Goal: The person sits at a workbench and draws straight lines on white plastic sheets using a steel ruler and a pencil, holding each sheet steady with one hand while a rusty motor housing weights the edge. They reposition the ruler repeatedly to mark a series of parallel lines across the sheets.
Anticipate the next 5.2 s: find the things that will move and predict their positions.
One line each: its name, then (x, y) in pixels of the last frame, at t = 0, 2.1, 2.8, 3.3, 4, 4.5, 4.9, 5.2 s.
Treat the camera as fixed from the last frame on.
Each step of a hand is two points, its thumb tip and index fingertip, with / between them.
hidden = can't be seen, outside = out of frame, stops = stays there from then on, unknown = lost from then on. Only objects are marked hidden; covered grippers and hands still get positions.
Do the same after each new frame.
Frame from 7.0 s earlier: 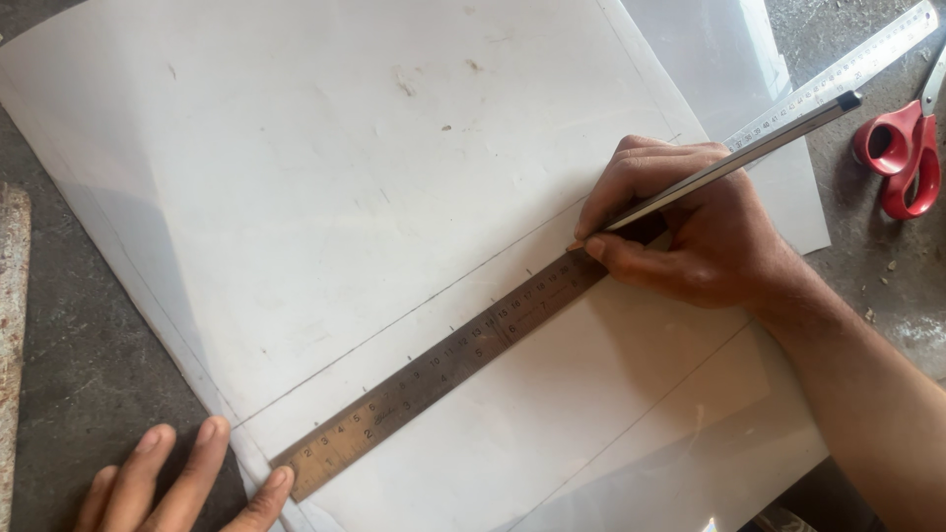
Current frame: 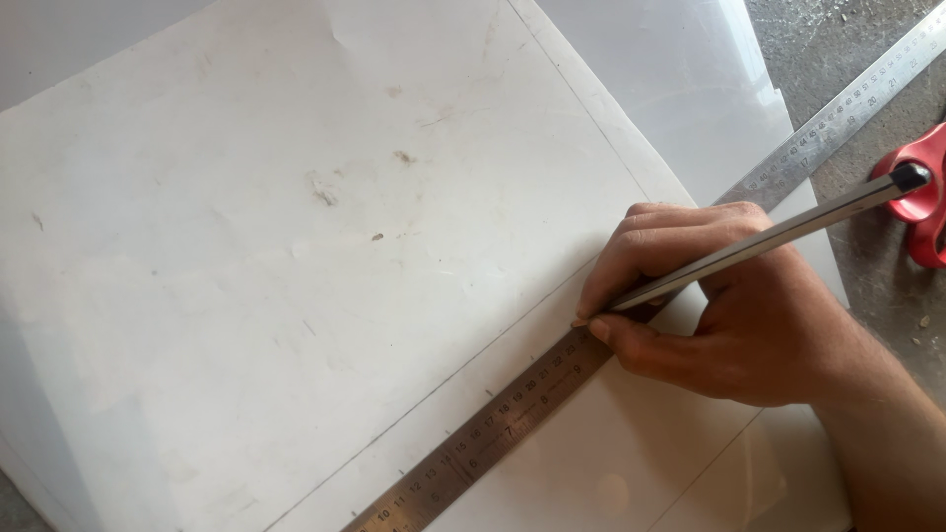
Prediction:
long steel ruler: hidden hidden (643, 284) (651, 400) (661, 417) (584, 283) (571, 132) (560, 78)
grey striped pencil: (754, 245) (756, 195) (851, 231) (853, 334) (772, 390) (711, 322) (602, 183) (756, 95)
white plastic sheet with pencil lines: (473, 399) (473, 399) (473, 399) (473, 399) (473, 399) (473, 399) (461, 328) (451, 332)
right hand: (606, 331)/(599, 322) (628, 294)/(623, 282) (771, 195)/(747, 160) (765, 300)/(770, 240) (695, 340)/(683, 299) (617, 277)/(610, 213) (499, 98)/(527, 9) (655, 5)/outside

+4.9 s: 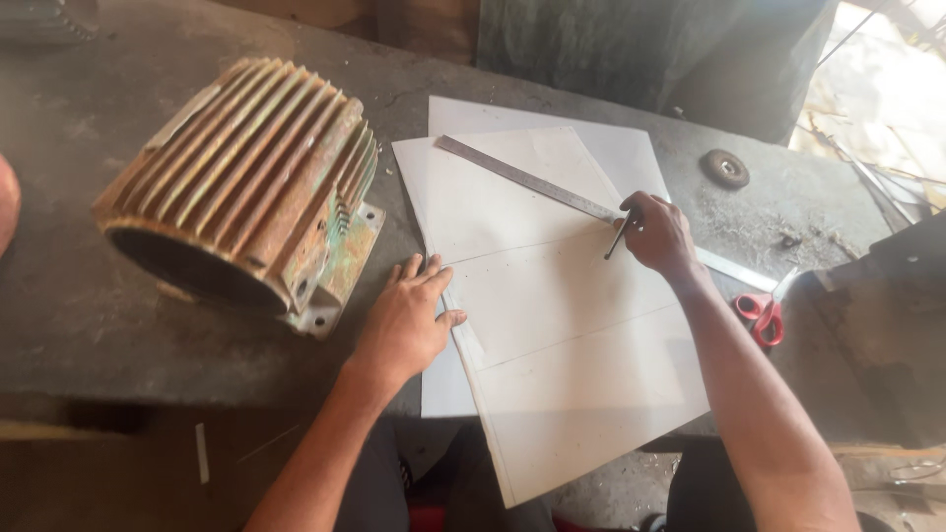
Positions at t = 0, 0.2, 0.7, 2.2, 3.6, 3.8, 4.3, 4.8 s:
long steel ruler: (613, 217) (611, 211) (615, 220) (593, 231) (571, 301) (556, 310) (494, 315) (482, 306)
grey striped pencil: (619, 233) (664, 227) (720, 269) (736, 305) (587, 491) (556, 486) (483, 506) (467, 493)
white plastic sheet with pencil lines: (550, 296) (547, 293) (551, 288) (547, 289) (566, 254) (570, 245) stops
left hand: (464, 312)/(448, 268) (464, 301)/(445, 248) (464, 296)/(445, 240) (467, 292)/(446, 237) (485, 296)/(462, 251) (480, 279)/(462, 259) (475, 322)/(459, 256) (478, 315)/(465, 252)
right hand: (598, 203)/(608, 188) (638, 198)/(646, 183) (672, 253)/(688, 232) (665, 293)/(668, 300) (591, 480)/(617, 444) (563, 475)/(589, 437) (488, 494)/(515, 448) (467, 480)/(496, 436)

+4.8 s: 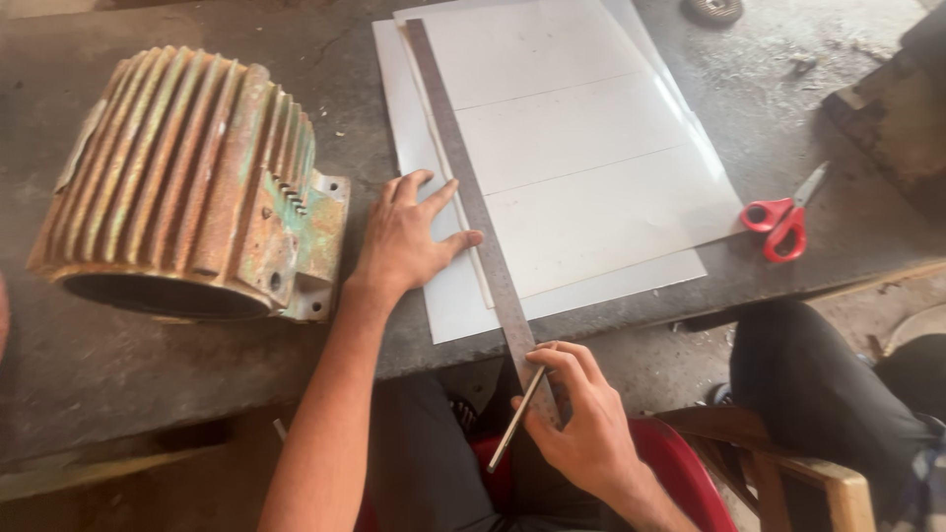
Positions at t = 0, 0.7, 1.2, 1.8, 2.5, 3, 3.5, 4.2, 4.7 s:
grey striped pencil: (519, 415) (550, 432) (607, 301) (621, 301) (594, 363) (585, 365) stops
left hand: (482, 244)/(450, 184) (486, 247)/(458, 185) (488, 246)/(455, 188) (502, 256)/(460, 193) stops
right hand: (515, 403)/(533, 355) (533, 402)/(559, 362) (581, 264)/(584, 243) (581, 276)/(588, 253) (542, 365)/(551, 320) (533, 379)/(541, 329) (535, 378)/(543, 330) unknown

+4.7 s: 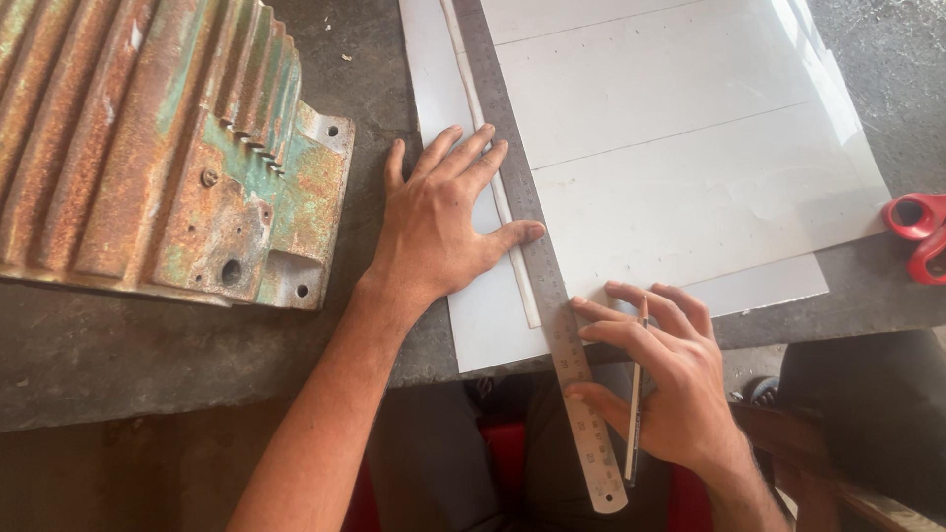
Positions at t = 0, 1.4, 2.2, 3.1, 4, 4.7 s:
long steel ruler: (528, 220) (525, 227) (514, 193) (521, 228) stops
grey striped pencil: (637, 390) (632, 398) (653, 398) (654, 436) stops
left hand: (543, 239)/(495, 151) (540, 245)/(494, 153) (549, 254)/(502, 105) (542, 263)/(495, 116) (541, 268)/(490, 124) (537, 306)/(498, 124)
right hand: (568, 393)/(587, 341) (564, 401)/(582, 352) (585, 428)/(603, 397) (578, 443)/(607, 415) stops

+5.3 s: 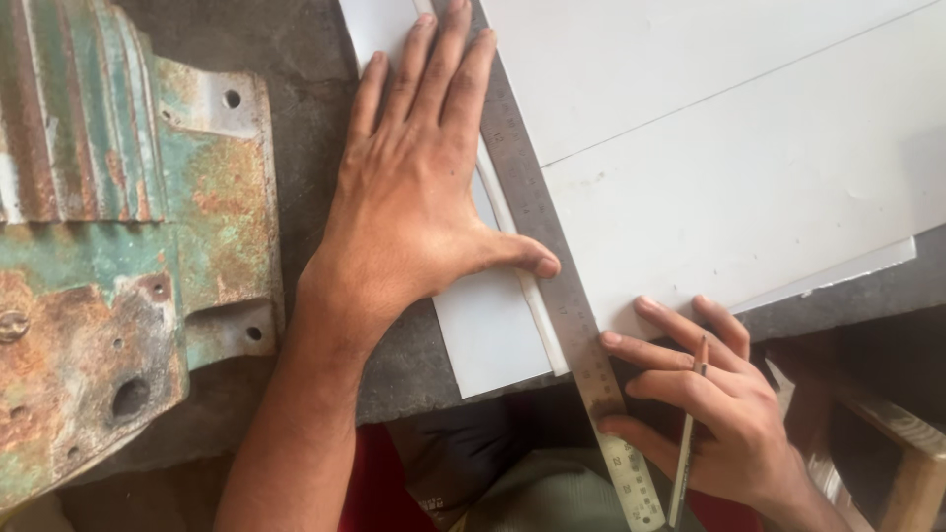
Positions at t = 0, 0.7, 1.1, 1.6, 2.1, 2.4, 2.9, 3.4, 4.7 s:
long steel ruler: (528, 192) (528, 196) (525, 194) (520, 187) (521, 189) (520, 196) (514, 191) (509, 185) (509, 185)
grey striped pencil: (687, 434) (685, 436) (681, 432) (678, 420) (678, 420) (676, 431) (666, 430) (654, 412) (856, 279)
left hand: (547, 286)/(479, 33) (546, 286)/(482, 32) (546, 287)/(478, 31) (546, 286)/(477, 33) (544, 283)/(475, 27) (544, 291)/(477, 37) (541, 289)/(475, 34) (534, 280)/(458, 33) (532, 273)/(463, 33)
right hand: (609, 426)/(638, 397) (605, 430)/(636, 399) (602, 428)/(632, 398) (595, 421)/(626, 399) (598, 422)/(627, 397) (596, 428)/(627, 399) (590, 426)/(620, 400) (584, 414)/(613, 392) (790, 209)/(676, 193)

